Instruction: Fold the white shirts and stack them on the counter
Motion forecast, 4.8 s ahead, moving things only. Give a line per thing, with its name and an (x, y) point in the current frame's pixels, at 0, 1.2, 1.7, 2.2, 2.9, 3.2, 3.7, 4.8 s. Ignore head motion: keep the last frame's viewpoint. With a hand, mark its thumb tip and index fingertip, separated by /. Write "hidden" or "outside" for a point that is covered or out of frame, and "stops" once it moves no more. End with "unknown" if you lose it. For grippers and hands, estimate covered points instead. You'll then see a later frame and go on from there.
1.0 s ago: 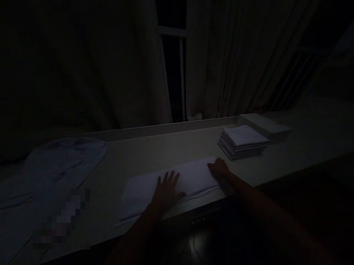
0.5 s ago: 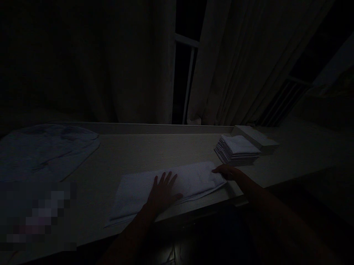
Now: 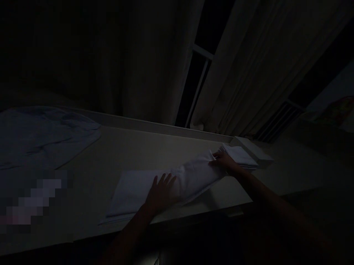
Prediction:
white folded shirt: (169, 188) (170, 187) (163, 190) (144, 194) (146, 192) (147, 190) (148, 188) (155, 189)
left hand: (181, 197)/(176, 177) (179, 186)/(177, 171) (160, 187)/(158, 173) (128, 208)/(130, 184) (125, 187)/(124, 189) (124, 186)/(121, 191) (145, 184)/(143, 173) (151, 191)/(146, 175)
right hand: (209, 163)/(209, 160) (202, 156)/(200, 150) (162, 161)/(162, 156) (140, 174)/(147, 169) (167, 214)/(174, 187) (177, 200)/(177, 190) (166, 190)/(168, 177) (173, 166)/(172, 166)

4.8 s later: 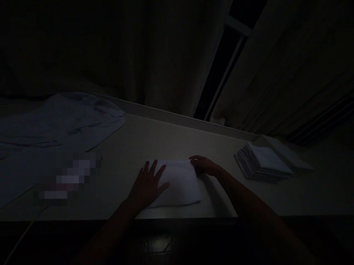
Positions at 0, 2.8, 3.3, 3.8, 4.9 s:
left hand: (168, 184)/(165, 166) (168, 183)/(164, 166) (169, 183)/(164, 166) (169, 183)/(164, 165) (173, 197)/(171, 175)
right hand: (192, 161)/(190, 161) (190, 175)/(195, 180) unknown

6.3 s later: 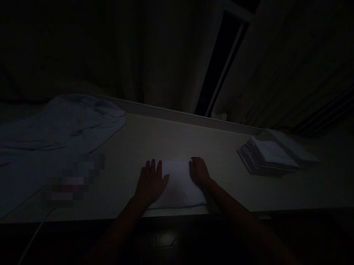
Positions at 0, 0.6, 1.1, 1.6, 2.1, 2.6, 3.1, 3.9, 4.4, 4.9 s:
white folded shirt: (175, 184) (175, 184) (176, 185) (175, 188) (179, 204) (192, 191) (189, 179) (195, 175) (199, 177) (192, 174)
left hand: (167, 176)/(160, 162) (167, 176)/(161, 162) (167, 176)/(164, 161) (167, 179)/(162, 163) (146, 232)/(160, 205) (163, 183)/(163, 177) (165, 174)/(159, 171) (181, 198)/(183, 181) unknown
right hand: (191, 161)/(190, 159) (189, 153)/(190, 161) (195, 173)/(194, 162) (196, 209)/(192, 189) (208, 216)/(196, 210) (226, 175)/(220, 171) (212, 170)/(214, 166) (224, 180)/(222, 173) (217, 197)/(218, 187) (215, 190)/(217, 180)

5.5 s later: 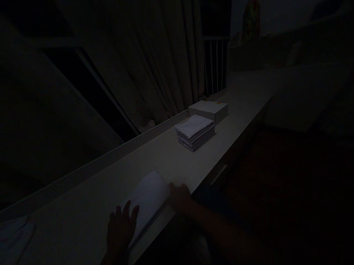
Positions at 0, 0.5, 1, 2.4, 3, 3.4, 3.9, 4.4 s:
white folded shirt: (144, 202) (145, 202) (142, 206) (141, 210) (140, 210) (140, 209) (143, 206) (140, 209)
right hand: (172, 196)/(170, 185) (123, 221)/(127, 206) (134, 210)/(134, 198) (137, 213)/(134, 201) (138, 201)/(147, 183) (140, 198)/(149, 179) (141, 196)/(149, 177) (145, 191)/(148, 180)

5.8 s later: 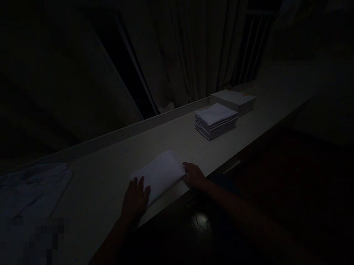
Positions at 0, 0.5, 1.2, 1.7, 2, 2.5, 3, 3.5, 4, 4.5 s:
left hand: (149, 190)/(146, 180) (147, 189)/(145, 177) (176, 168)/(173, 157) (177, 160)/(172, 153) (177, 152)/(169, 149) (173, 150)/(168, 145) (176, 166)/(176, 157) (153, 179)/(143, 172) (138, 189)/(134, 192) unknown
right hand: (184, 178)/(182, 165) (185, 175)/(184, 166) (184, 180)/(178, 173) (184, 182)/(179, 175) (183, 182)/(179, 175) (178, 183)/(180, 177) (179, 175)/(177, 164) (183, 184)/(180, 170) (181, 178)/(180, 168) (182, 177)/(180, 168)

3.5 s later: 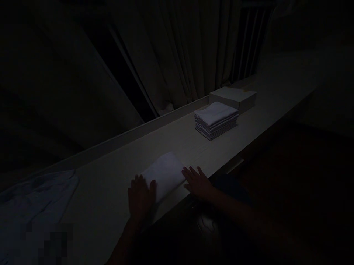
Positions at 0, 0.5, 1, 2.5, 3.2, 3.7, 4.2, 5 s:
white folded shirt: (159, 177) (158, 182) (158, 183) (159, 188) (171, 209) (175, 209) (182, 181) (215, 111)
left hand: (155, 182)/(145, 176) (141, 194)/(137, 196) unknown
right hand: (185, 186)/(182, 172) (182, 180)/(182, 171) (183, 180)/(182, 171) (182, 181)/(186, 177) (198, 197)/(200, 198) unknown

